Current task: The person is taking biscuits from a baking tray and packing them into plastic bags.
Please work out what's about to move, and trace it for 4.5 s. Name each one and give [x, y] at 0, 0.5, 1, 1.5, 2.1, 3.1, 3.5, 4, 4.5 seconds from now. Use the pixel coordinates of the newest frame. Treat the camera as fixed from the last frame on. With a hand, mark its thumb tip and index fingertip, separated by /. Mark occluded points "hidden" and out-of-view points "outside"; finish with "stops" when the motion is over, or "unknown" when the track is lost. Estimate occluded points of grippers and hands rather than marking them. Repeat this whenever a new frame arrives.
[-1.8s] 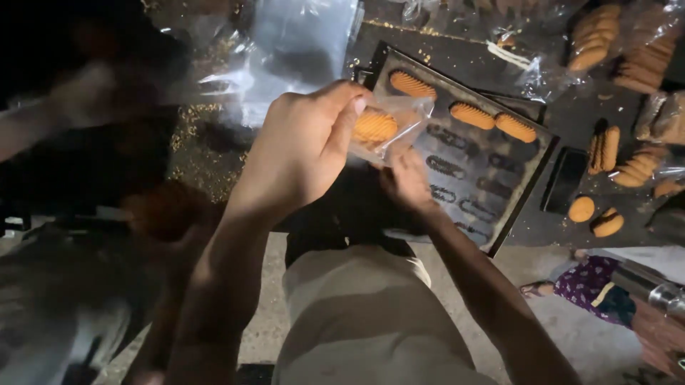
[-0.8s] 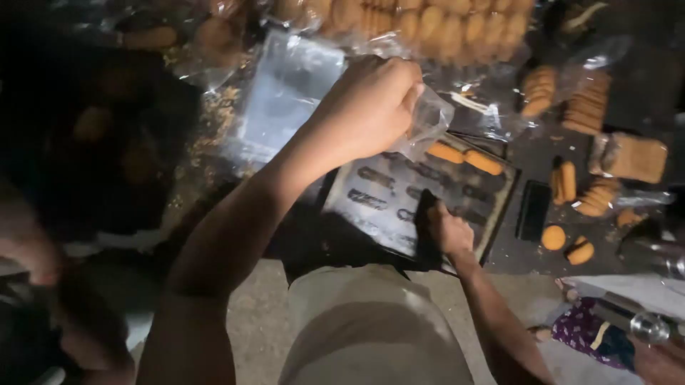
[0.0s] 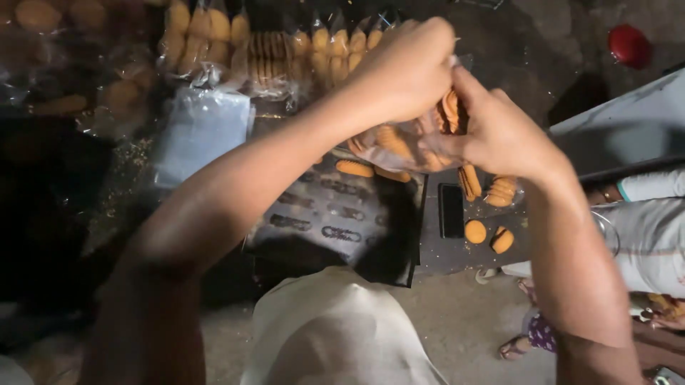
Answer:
clear plastic bag of biscuits: [405, 144] [432, 128] [399, 195] [358, 232] [343, 233] [356, 247] [350, 231] [466, 124] [482, 114]
left hand: [444, 59]/[435, 63] [468, 65]/[465, 64] [393, 203]/[387, 150] [354, 248]/[334, 227] [338, 244]/[339, 222] [345, 231]/[349, 211] [351, 224]/[344, 214] [468, 98]/[455, 96] [423, 115]/[415, 108]
right hand: [426, 139]/[438, 78] [470, 156]/[494, 116] [440, 175]/[419, 175] [373, 220]/[366, 220] [365, 247]/[367, 225] [370, 234]/[375, 239] [385, 219]/[383, 220] [537, 266]/[530, 260] [506, 299]/[494, 298]

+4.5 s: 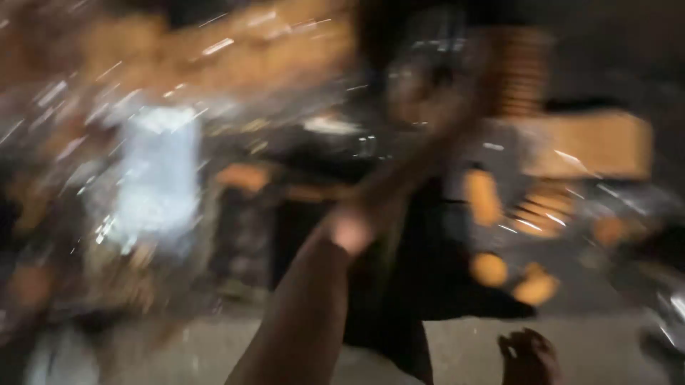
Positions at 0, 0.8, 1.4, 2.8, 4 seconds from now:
clear plastic bag: hidden [145, 169] [129, 189] [209, 309] [221, 315]
left hand: [386, 107]/[380, 93] [163, 183]/[155, 177] [122, 188]/[129, 183] [204, 275]/[188, 284] [218, 295]/[211, 299]
right hand: [540, 336]/[526, 328] [348, 275]/[347, 269] [382, 289]/[381, 284] [223, 291]/[232, 283] [230, 307]/[241, 287]

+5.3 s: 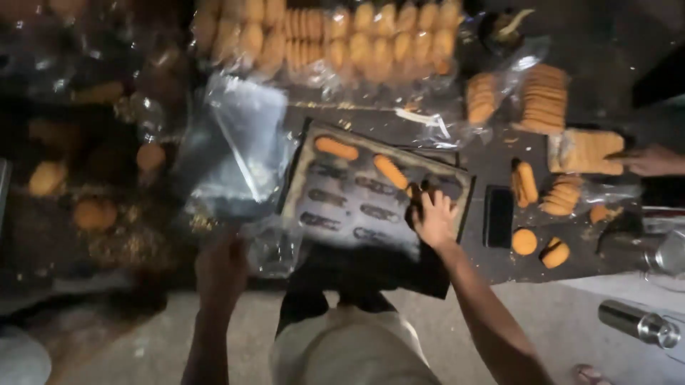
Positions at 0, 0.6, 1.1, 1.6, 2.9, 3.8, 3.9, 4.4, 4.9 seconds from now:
clear plastic bag: [272, 246] [240, 236] [236, 237] [273, 214] [369, 232] [278, 218] [277, 219] [313, 237] [326, 222]
bunch of ridged oblong biscuits: [412, 190] [382, 154] [334, 142] [468, 215] [550, 177] [411, 201] [414, 201] [389, 218] [381, 221]
left hand: [243, 235]/[242, 230] [204, 230]/[205, 225] [190, 230]/[190, 231] [234, 200]/[238, 191] [351, 215]/[342, 214] [251, 196]/[252, 194] [250, 198]/[249, 194] [287, 222]/[284, 209] [315, 188]/[307, 196]
right hand: [415, 210]/[425, 186] [379, 172]/[394, 154] [343, 160]/[342, 145] [459, 226]/[472, 216] [521, 188]/[554, 177] [416, 213]/[422, 204] [415, 212]/[425, 202] [382, 235]/[398, 212] [383, 234]/[375, 213]

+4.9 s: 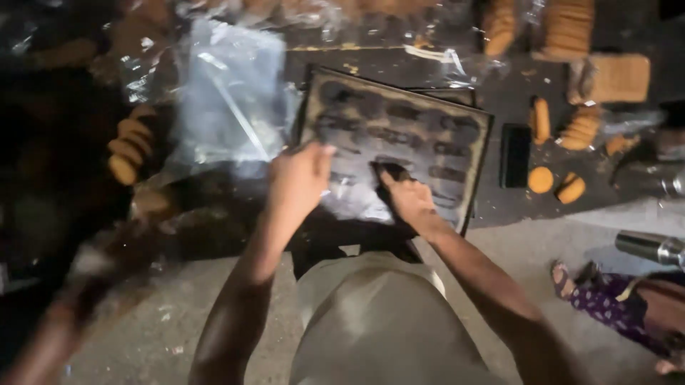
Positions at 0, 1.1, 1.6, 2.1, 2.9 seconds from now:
clear plastic bag: [345, 184] [422, 183] [413, 185] [428, 199] [406, 342]
bunch of ridged oblong biscuits: [394, 178] [397, 162] hidden hidden hidden
left hand: [330, 148]/[321, 158] [465, 228]/[475, 211] [418, 194]/[428, 183] [430, 198]/[437, 191] [370, 361]/[366, 342]
right hand: [396, 191]/[385, 169] [386, 175]/[393, 160] [409, 179]/[412, 173] [426, 183]/[432, 167] [457, 224]/[458, 221]

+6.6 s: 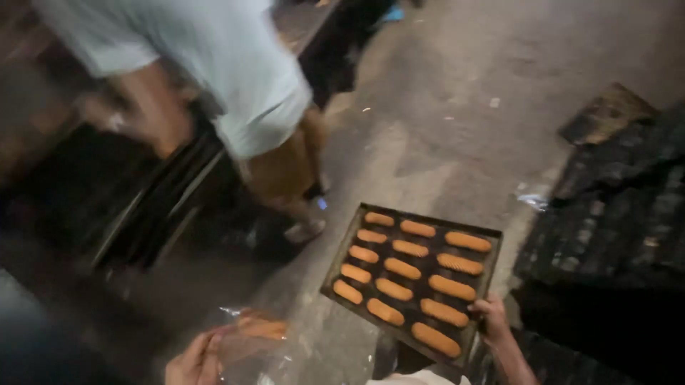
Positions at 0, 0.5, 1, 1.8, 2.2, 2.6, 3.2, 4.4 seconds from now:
clear plastic bag: [255, 342] [325, 87] outside outside outside outside outside outside
metal baking tray: [412, 280] [441, 132] outside [278, 2] stops
bunch of ridged oblong biscuits: [260, 326] [330, 80] outside outside outside outside outside hidden
bunch of ridged oblong biscuits: [444, 312] [457, 163] outside outside outside outside outside outside
bunch of ridged oblong biscuits: [394, 289] [410, 143] [347, 3] outside stops
left hand: [225, 328]/[230, 321] [297, 68]/[304, 72] outside outside outside outside outside outside
right hand: [473, 311]/[468, 300] [488, 164]/[485, 159] outside outside outside outside outside outside

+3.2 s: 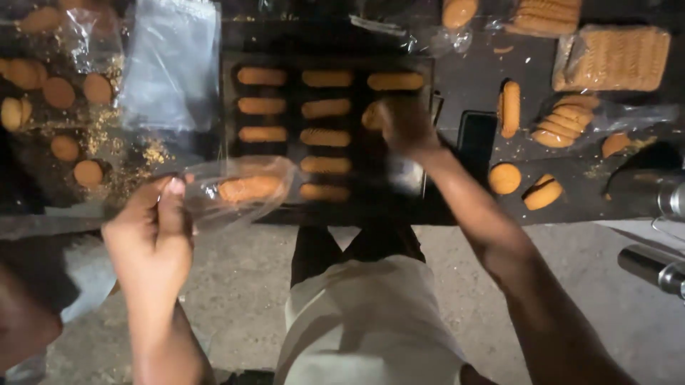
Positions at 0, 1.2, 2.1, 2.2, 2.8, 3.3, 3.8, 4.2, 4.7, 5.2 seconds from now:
clear plastic bag: [241, 190] [299, 82] [309, 107] [305, 108] [229, 89] [246, 81] [228, 63] [177, 68] [131, 40] [227, 28]
bunch of ridged oblong biscuits: [377, 115] [386, 180] [389, 153] [405, 136] [298, 124] [276, 109] [246, 90] [198, 94] [149, 65] [236, 64]
bunch of ridged oblong biscuits: [325, 165] [325, 165] [325, 165] [325, 165] [325, 165] [325, 165] [320, 180] [325, 158] [332, 109] [384, 154]
left hand: [175, 183]/[186, 181] [264, 27]/[266, 35] [273, 78]/[272, 85] [283, 70]/[283, 79] [266, 30]/[274, 29] [259, 2]/outside [165, 12]/[163, 5] [118, 22]/[126, 10] outside/[96, 16] outside
right hand: [381, 122]/[375, 115] [377, 177]/[417, 140] [382, 171]/[378, 152] [390, 144]/[400, 119] [272, 104]/[284, 64] [320, 97]/[324, 67] [320, 200]/[311, 185] [323, 173]/[320, 154] [328, 125]/[327, 104] [383, 163]/[383, 141]

